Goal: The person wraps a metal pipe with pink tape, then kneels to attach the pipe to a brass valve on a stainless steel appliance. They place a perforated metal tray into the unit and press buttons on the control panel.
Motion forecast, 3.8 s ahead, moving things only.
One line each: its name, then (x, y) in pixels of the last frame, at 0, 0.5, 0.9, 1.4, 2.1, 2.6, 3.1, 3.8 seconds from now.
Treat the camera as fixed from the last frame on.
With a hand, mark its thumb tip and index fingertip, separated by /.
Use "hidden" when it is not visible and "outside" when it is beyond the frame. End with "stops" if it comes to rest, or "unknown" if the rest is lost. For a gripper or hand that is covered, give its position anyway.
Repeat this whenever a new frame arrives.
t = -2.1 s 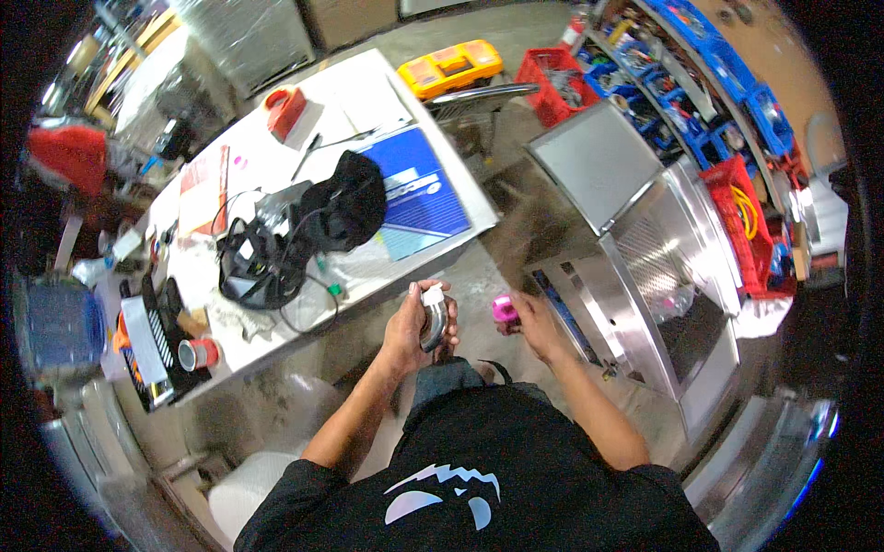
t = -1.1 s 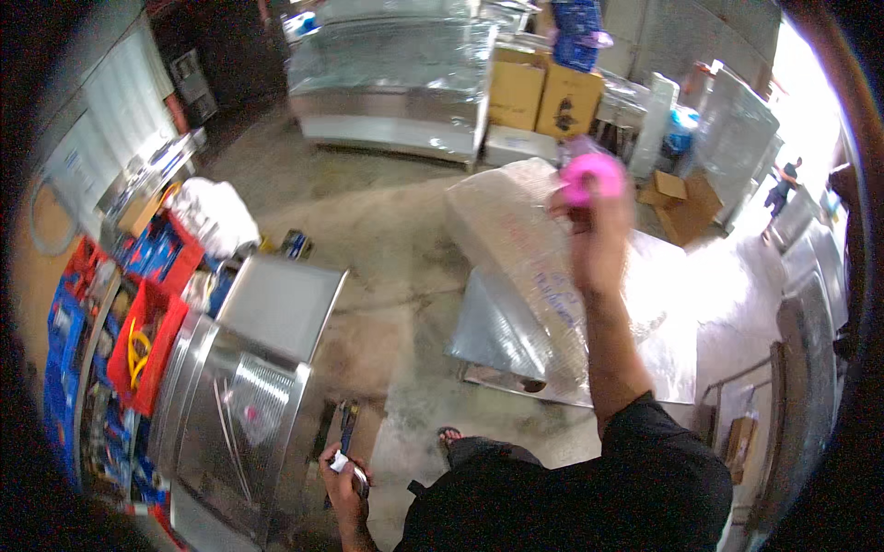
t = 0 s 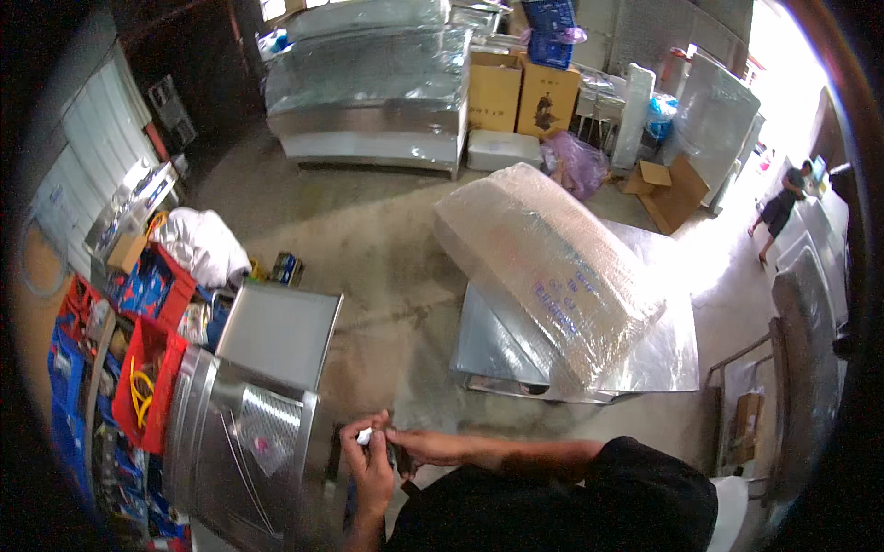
curved metal elbow pipe: (378, 443) (365, 479) (368, 508) (390, 473) (389, 427) (387, 428) stops
left hand: (374, 434)/(366, 423) (343, 485)/(341, 468) (341, 489)/(355, 484) (368, 477)/(365, 465) (306, 428)/(293, 429) (299, 425)/(286, 426) (307, 436)/(297, 439) (377, 428)/(377, 425)
right hand: (392, 433)/(379, 450) (367, 464)/(381, 490) (370, 511)/(372, 511) (394, 468)/(393, 472) (391, 431)/(392, 423) (389, 433)/(386, 427) stops

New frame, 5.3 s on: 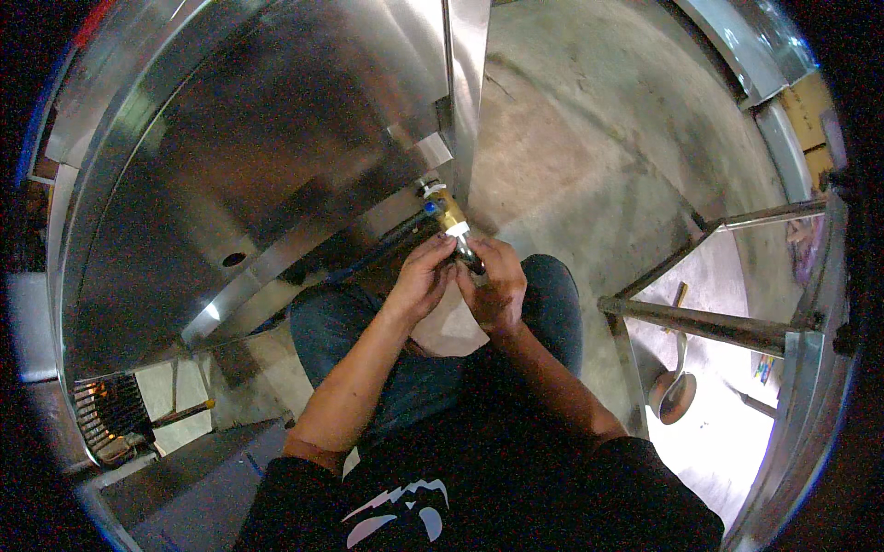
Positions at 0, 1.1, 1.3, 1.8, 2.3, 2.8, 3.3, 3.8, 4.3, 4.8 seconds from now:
left hand: (447, 239)/(455, 234) (454, 234)/(462, 237) (456, 232)/(464, 235) (463, 234)/(470, 235) (463, 232)/(464, 234) (459, 232)/(467, 233) (453, 229)/(466, 230) (459, 240)/(467, 242) (466, 231)/(471, 235) (474, 237)/(477, 236)
right hand: (461, 266)/(474, 240) (474, 248)/(468, 254) (460, 276)/(482, 252) (501, 242)/(474, 255) (468, 267)/(481, 245) (473, 262)/(482, 236) (465, 260)/(479, 233) (474, 245)/(461, 254) (459, 270)/(484, 249) (501, 238)/(469, 254)

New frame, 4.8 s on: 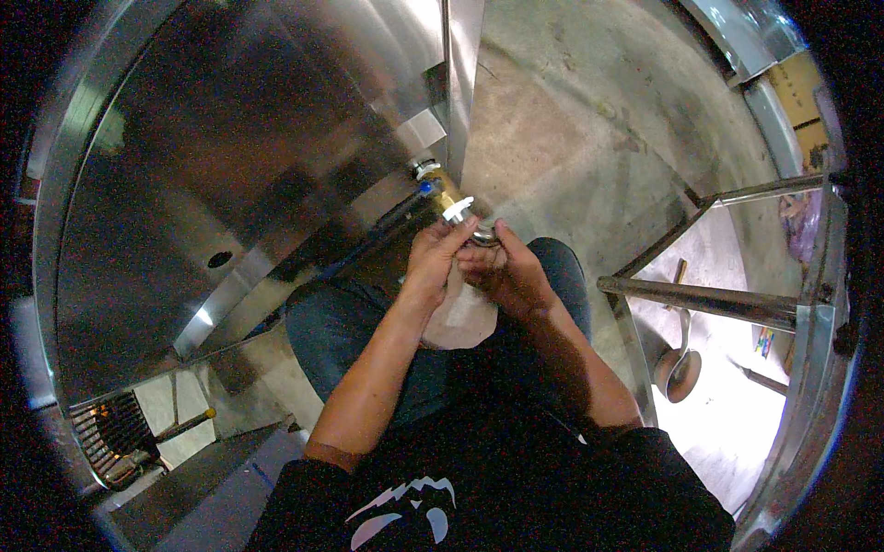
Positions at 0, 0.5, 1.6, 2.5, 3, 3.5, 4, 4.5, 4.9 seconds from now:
curved metal elbow pipe: (478, 235) (470, 232) (469, 231) (462, 235) (468, 230) (462, 233) (464, 233) (466, 229) (462, 223)
left hand: (471, 221)/(474, 220) (458, 222)/(461, 229) (424, 201)/(436, 208) (414, 214)/(429, 218) (420, 215)/(434, 217) (408, 215)/(422, 214) (415, 215)/(428, 215) (424, 216)/(439, 221) (423, 213)/(438, 221)
right hand: (500, 221)/(467, 239) (462, 243)/(476, 248) (490, 225)/(481, 233) (453, 253)/(472, 217) (485, 221)/(475, 222) (470, 219)/(454, 247) (455, 250)/(472, 216) (486, 216)/(472, 220) (452, 227)/(464, 211)

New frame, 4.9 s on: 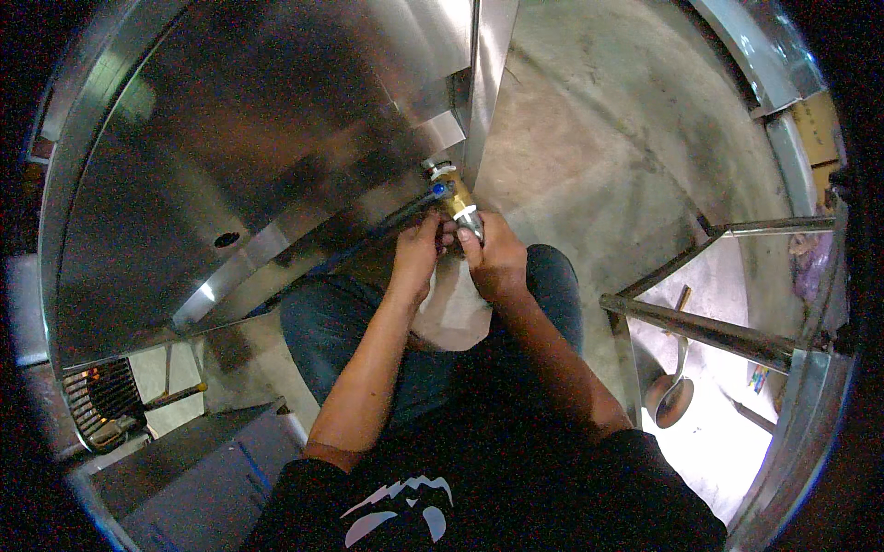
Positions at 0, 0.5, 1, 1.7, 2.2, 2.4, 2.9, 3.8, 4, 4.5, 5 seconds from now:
left hand: (434, 213)/(449, 222) (437, 215)/(451, 229) (461, 253)/(464, 264) (467, 251)/(455, 269) (458, 252)/(461, 239) (455, 255)/(468, 244) (403, 230)/(405, 234) (444, 238)/(462, 257) (443, 234)/(461, 256) (442, 237)/(457, 256) (422, 219)/(439, 231)
right hand: (462, 229)/(475, 215) (486, 215)/(453, 227) (467, 214)/(464, 232) (478, 211)/(454, 231) (452, 220)/(453, 220) (448, 224)/(458, 221) (440, 226)/(447, 225) (485, 206)/(472, 208) (477, 215)/(478, 208) (494, 215)/(498, 205) (443, 231)/(449, 223)

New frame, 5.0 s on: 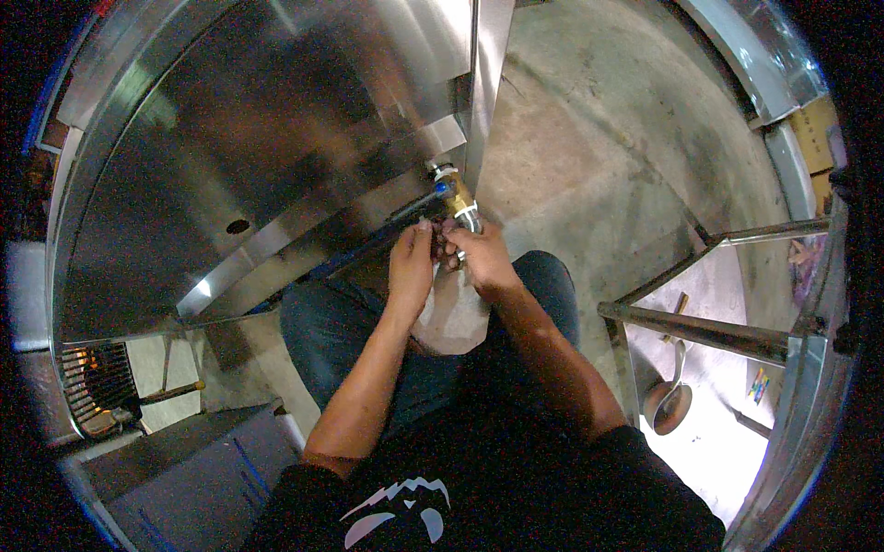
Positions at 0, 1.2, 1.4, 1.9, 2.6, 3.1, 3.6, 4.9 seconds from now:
left hand: (425, 220)/(440, 232) (455, 215)/(470, 226) (456, 215)/(468, 222) (452, 210)/(466, 219) (471, 210)/(464, 219) (477, 222)/(468, 215) (477, 236)/(465, 215) (439, 211)/(444, 224)
right hand: (444, 232)/(450, 226) (465, 251)/(481, 233) (467, 246)/(483, 235) (477, 234)/(473, 231) (479, 198)/(484, 201) (679, 130)/(668, 123) (462, 220)/(474, 209) (572, 191)/(570, 195)

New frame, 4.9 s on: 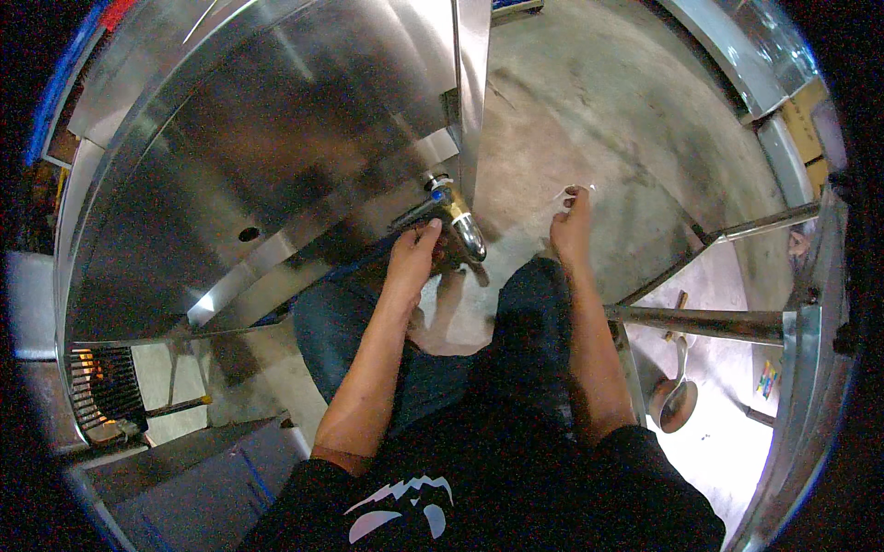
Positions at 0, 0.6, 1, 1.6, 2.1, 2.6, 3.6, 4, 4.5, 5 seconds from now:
curved metal elbow pipe: (471, 239) (471, 237) (471, 236) (467, 227) (459, 226) (459, 227) (455, 213) (469, 225) (473, 230) (480, 234)
left hand: (437, 219)/(442, 232) (492, 249)/(472, 252) (494, 249)/(474, 252) (444, 246)/(425, 240) (397, 206)/(393, 216) (420, 199)/(420, 215) (431, 193)/(436, 209) (433, 192)/(436, 206) (436, 195)/(435, 206) (422, 200)/(428, 208)
right hand: (563, 196)/(563, 200) (552, 207)/(555, 205) (535, 205)/(540, 202) (467, 231)/(487, 208) (445, 228)/(460, 215) (439, 226)/(460, 211) (441, 208)/(446, 200) (450, 227)/(460, 206) (466, 240)/(464, 227) (471, 259)/(476, 214)

